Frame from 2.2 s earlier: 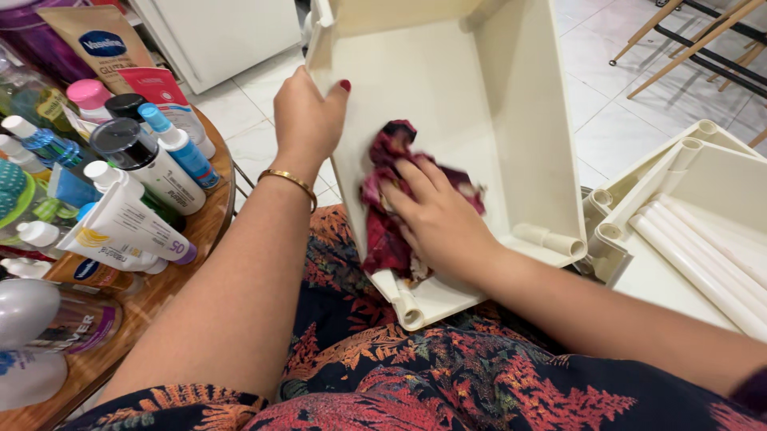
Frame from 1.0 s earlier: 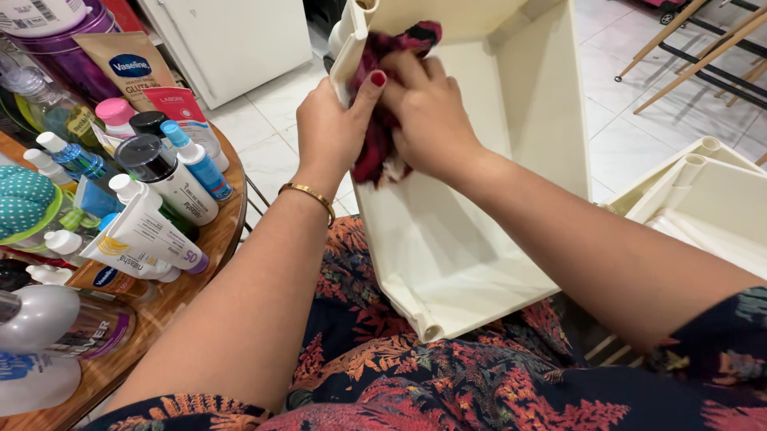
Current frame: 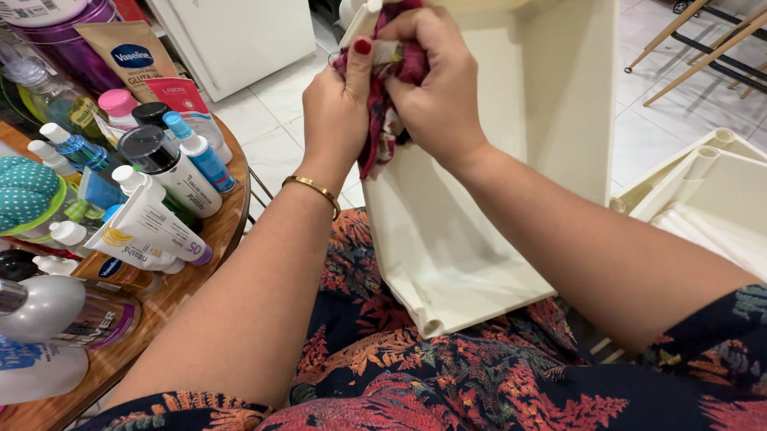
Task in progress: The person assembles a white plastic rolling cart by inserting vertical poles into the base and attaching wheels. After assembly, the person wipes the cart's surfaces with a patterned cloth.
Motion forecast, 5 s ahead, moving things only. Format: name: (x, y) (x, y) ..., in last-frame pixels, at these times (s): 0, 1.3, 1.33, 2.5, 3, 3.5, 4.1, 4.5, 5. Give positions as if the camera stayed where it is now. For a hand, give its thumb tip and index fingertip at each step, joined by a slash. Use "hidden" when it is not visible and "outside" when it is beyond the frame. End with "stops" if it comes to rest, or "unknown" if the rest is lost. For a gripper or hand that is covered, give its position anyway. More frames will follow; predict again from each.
cream plastic cart tray with wheels: (479, 141) (459, 147) (458, 149) (450, 144) (460, 154) (455, 154) (444, 136) (470, 114) (447, 122)
red patterned cloth: (386, 84) (417, 152) (425, 137) (482, 233) (432, 275) (437, 271) (464, 250) (422, 234) (462, 207)
left hand: (364, 46)/(360, 95) (353, 90)/(347, 102) (353, 91)/(347, 102) (345, 93)/(342, 104) (350, 92)/(346, 107) (350, 88)/(343, 102) (336, 65)/(328, 75) (370, 17)/(356, 39) (347, 31)/(342, 40)
right hand: (394, 70)/(394, 41) (446, 167)/(433, 152) (453, 151)/(440, 136) (496, 272)/(488, 247) (441, 314)/(435, 289) (448, 304)/(437, 278) (488, 269)/(475, 253) (425, 256)/(421, 241) (461, 230)/(459, 213)

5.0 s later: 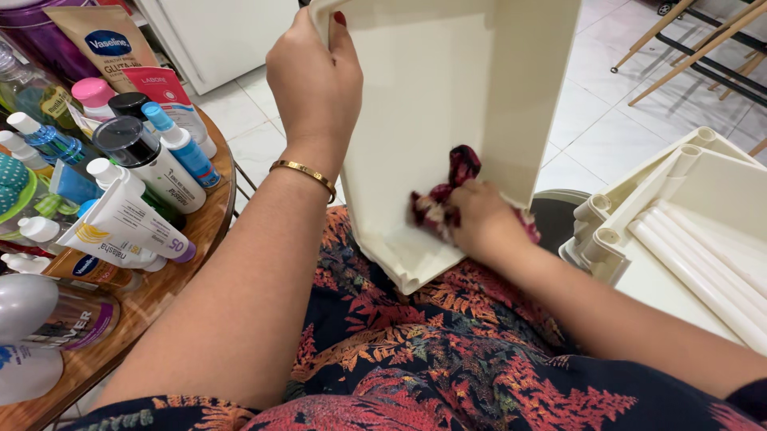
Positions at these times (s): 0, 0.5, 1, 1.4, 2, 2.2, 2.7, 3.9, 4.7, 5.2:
cream plastic cart tray with wheels: (441, 114) (436, 116) (432, 114) (425, 105) (423, 104) (424, 100) (419, 108) (408, 105) (413, 101) (407, 76)
red patterned cloth: (455, 201) (460, 200) (420, 222) (439, 207) (454, 198) (412, 221) (442, 202) (454, 193) (459, 186) (488, 87)
left hand: (340, 17)/(334, 27) (332, 26)/(326, 37) (330, 33)/(322, 43) (334, 58)/(303, 30) (337, 76)/(318, 58) (337, 76)/(319, 58) (333, 80)/(315, 64) (327, 88)/(312, 78) (332, 80)/(317, 70) (323, 17)/(311, 0)
right hand: (454, 224)/(452, 207) (456, 216)/(458, 204) (427, 244)/(423, 228) (435, 225)/(435, 213) (451, 220)/(450, 207) (416, 248)/(413, 229) (440, 226)/(441, 212) (464, 209)/(463, 197) (480, 199)/(478, 193) (499, 101)/(552, 41)

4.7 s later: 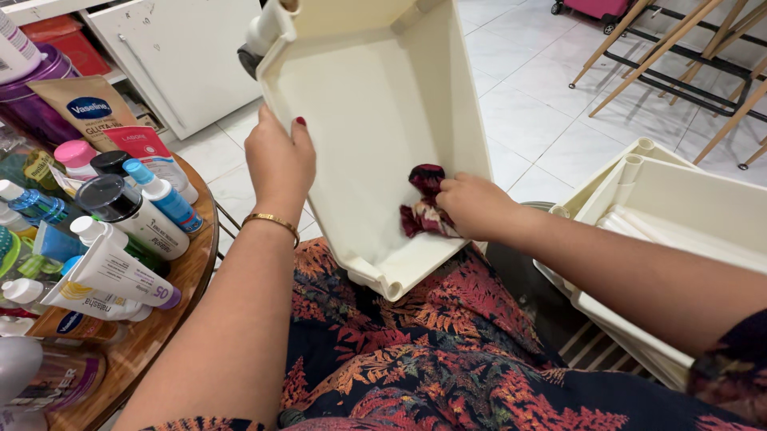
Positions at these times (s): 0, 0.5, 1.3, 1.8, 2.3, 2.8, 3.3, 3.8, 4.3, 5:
cream plastic cart tray with wheels: (374, 134) (365, 114) (454, 97) (421, 151) (435, 156) (417, 155) (436, 156) (427, 156) stops
red patterned cloth: (429, 206) (439, 116) (453, 170) (418, 240) (366, 228) (432, 224) (356, 232) (393, 230) (440, 221) (398, 236)
left hand: (297, 123)/(283, 116) (282, 72)/(270, 58) (382, 97)/(330, 69) (323, 133)/(311, 75) (325, 129)/(315, 89) (298, 136)/(286, 104) (314, 139)/(300, 107) (307, 139)/(293, 105) (304, 146)/(288, 114) (300, 148)/(283, 116)
right hand: (450, 216)/(448, 211) (451, 127)/(488, 73) (446, 173)/(432, 168) (421, 238)/(415, 249) (370, 247)/(362, 213) (426, 239)/(431, 228) (370, 248)/(360, 228) (399, 243)/(399, 230) (433, 226)/(443, 216) (400, 240)/(396, 229)

